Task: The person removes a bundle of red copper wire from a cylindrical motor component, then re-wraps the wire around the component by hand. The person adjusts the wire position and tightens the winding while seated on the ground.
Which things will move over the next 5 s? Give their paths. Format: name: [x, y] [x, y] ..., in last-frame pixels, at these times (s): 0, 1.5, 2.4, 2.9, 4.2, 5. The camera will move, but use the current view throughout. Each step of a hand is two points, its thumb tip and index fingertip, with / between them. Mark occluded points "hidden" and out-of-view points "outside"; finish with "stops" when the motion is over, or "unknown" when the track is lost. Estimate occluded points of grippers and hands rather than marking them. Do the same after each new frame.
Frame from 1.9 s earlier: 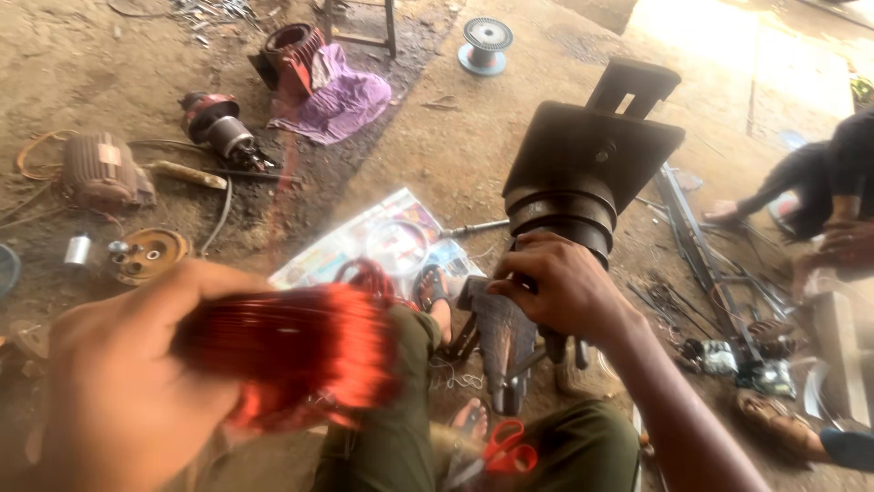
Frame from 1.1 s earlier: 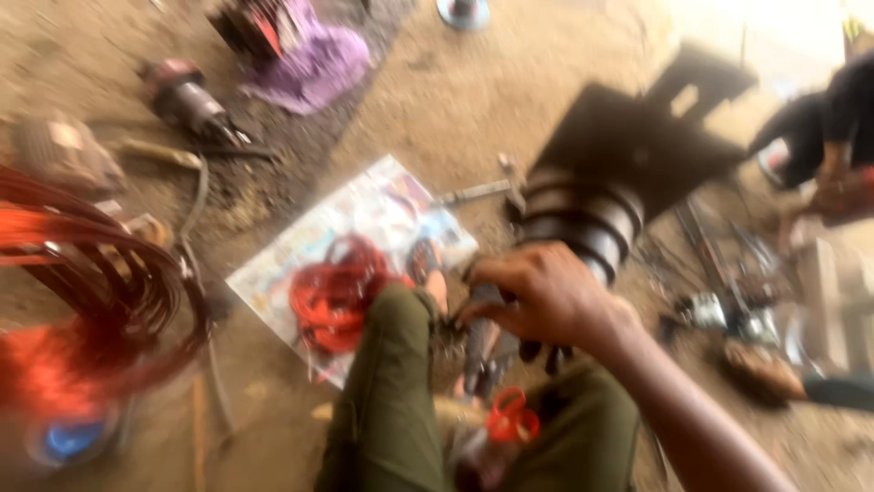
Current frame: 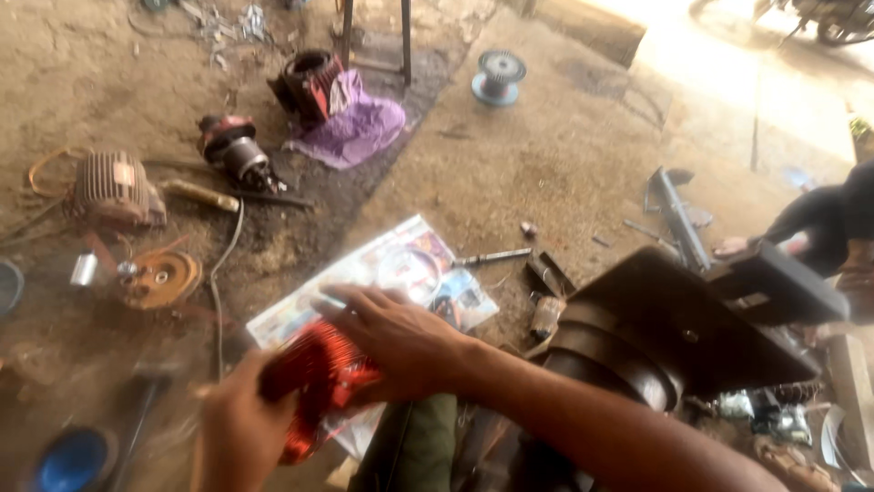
red copper wire coil: [311, 383] [344, 388] [358, 347] [359, 378] [369, 392] [393, 372]
left hand: [289, 385]/[282, 354] [333, 418]/[358, 332] [319, 382]/[369, 365] [271, 362]/[269, 299] [342, 420]/[368, 360] [382, 348]/[391, 317]
right hand: [344, 408]/[318, 294] [366, 399]/[334, 373] [384, 357]/[374, 335] [383, 364]/[377, 356] [394, 385]/[387, 372] [411, 381]/[410, 363]

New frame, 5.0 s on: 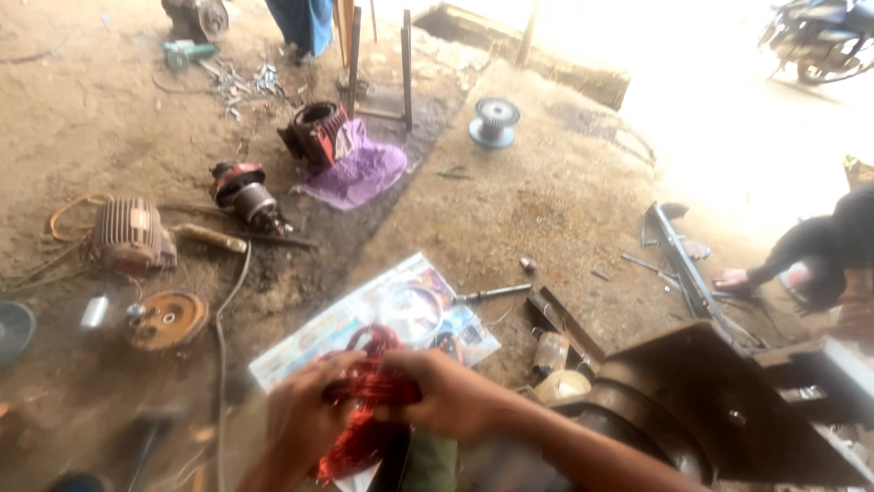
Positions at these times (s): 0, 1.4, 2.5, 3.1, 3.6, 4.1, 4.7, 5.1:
red copper wire coil: [362, 413] [347, 411] [333, 400] [340, 409] [335, 426] [334, 414] [354, 419] [364, 411]
left hand: [351, 390]/[357, 355] [343, 428]/[347, 427] [344, 391]/[354, 386] [296, 473]/[294, 469] [324, 422]/[313, 408] [323, 398]/[292, 352] [276, 390]/[275, 372] [281, 403]/[294, 380]
right hand: [378, 418]/[377, 400] [356, 382]/[357, 370] [364, 407]/[344, 376] [355, 395]/[349, 383] [357, 424]/[361, 404] [347, 400]/[349, 379] [372, 347]/[369, 345] [381, 349]/[385, 353]

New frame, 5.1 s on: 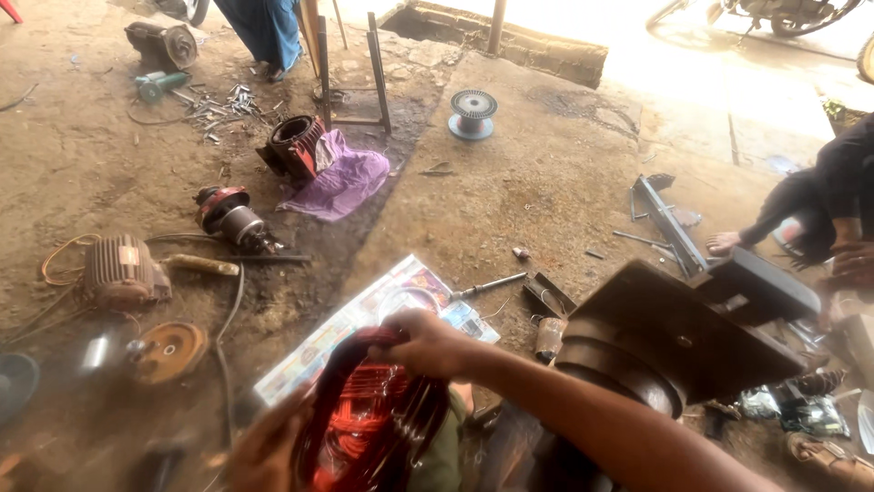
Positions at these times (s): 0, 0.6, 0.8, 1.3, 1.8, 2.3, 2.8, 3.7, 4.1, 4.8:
red copper wire coil: [369, 417] [358, 433] [360, 427] [354, 429] [351, 429] [355, 434] [354, 431] [355, 418] [364, 421] [357, 416]
left hand: [290, 422]/[299, 399] [326, 450]/[336, 432] [344, 429]/[329, 425] [329, 409]/[314, 368] [301, 409]/[298, 390] [305, 421]/[318, 392] [322, 411]/[313, 411] [311, 402]/[311, 378] [326, 391]/[318, 379] unknown
right hand: [373, 356]/[378, 359] [365, 374]/[357, 372] [363, 376]/[359, 370] [349, 382]/[351, 375] [345, 377]/[349, 368] [353, 388]/[357, 382] [351, 397]/[357, 384] [349, 389]/[349, 377] [352, 384]/[361, 374] [362, 383]/[363, 374]

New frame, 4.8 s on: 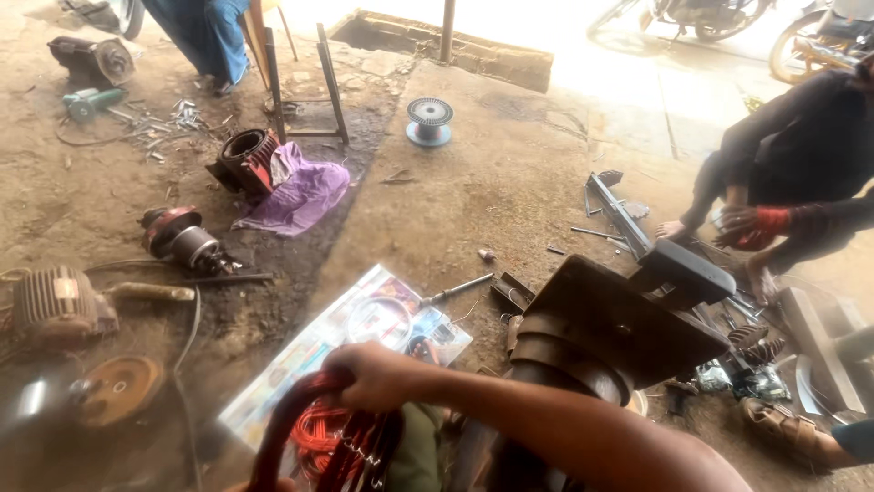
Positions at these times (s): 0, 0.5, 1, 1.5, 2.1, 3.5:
red copper wire coil: [325, 440] [314, 455] [311, 438] [320, 440] [359, 392] outside
right hand: [330, 404]/[330, 394] [362, 392]/[349, 397] [376, 408]/[348, 332] [375, 431]/[358, 367] [379, 432]/[372, 363] [461, 352]/[439, 322]

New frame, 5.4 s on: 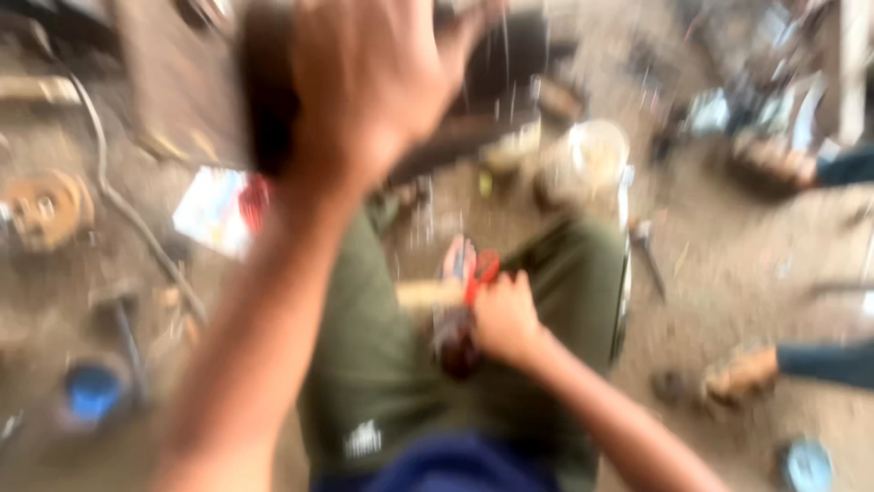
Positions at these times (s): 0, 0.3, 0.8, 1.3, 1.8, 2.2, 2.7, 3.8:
black stepped winding cylinder with end plate: [341, 82] [269, 37] [274, 28] [256, 29] [255, 31] stops
small dark rag: [457, 342] [451, 319] [442, 316] [596, 181] outside [520, 4] [552, 3] [523, 56]
left hand: [492, 12]/[406, 23] [538, 7]/outside [535, 9]/[439, 49] [539, 30]/[467, 44] outside outside outside [480, 12]/[457, 4]
right hand: [479, 323]/[484, 293] [472, 313]/[472, 298] [468, 319]/[455, 289] [589, 186]/[580, 150] [524, 37]/outside [541, 39]/[546, 34] [568, 19]/[560, 20] [555, 43]/[553, 46]

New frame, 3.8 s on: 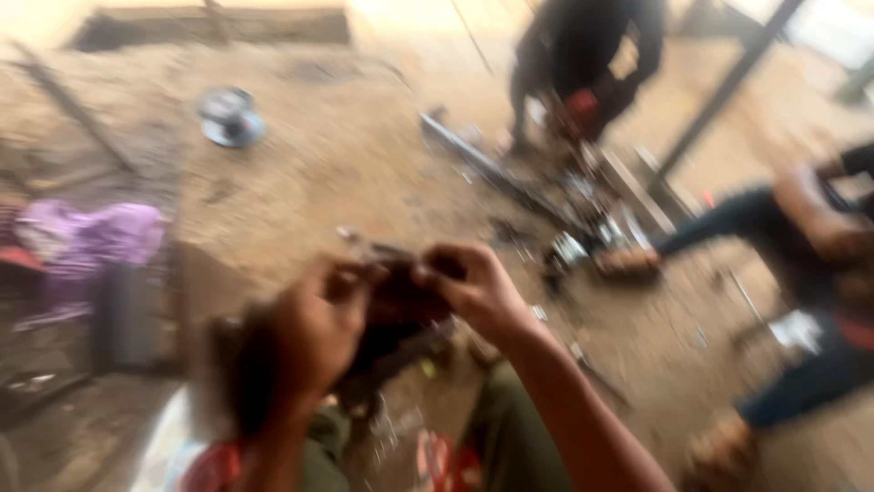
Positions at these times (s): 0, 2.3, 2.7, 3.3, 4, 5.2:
black stepped winding cylinder with end plate: [259, 362] [293, 324] [307, 319] [253, 303] [188, 322] [232, 320]
small dark rag: [403, 290] hidden hidden [431, 274] [410, 289] [465, 293]
left hand: [371, 273]/[356, 272] [428, 305]/[379, 277] [429, 296]/[403, 268] [382, 277]/[381, 260] [356, 281]/[363, 257] [381, 290]/[385, 273]

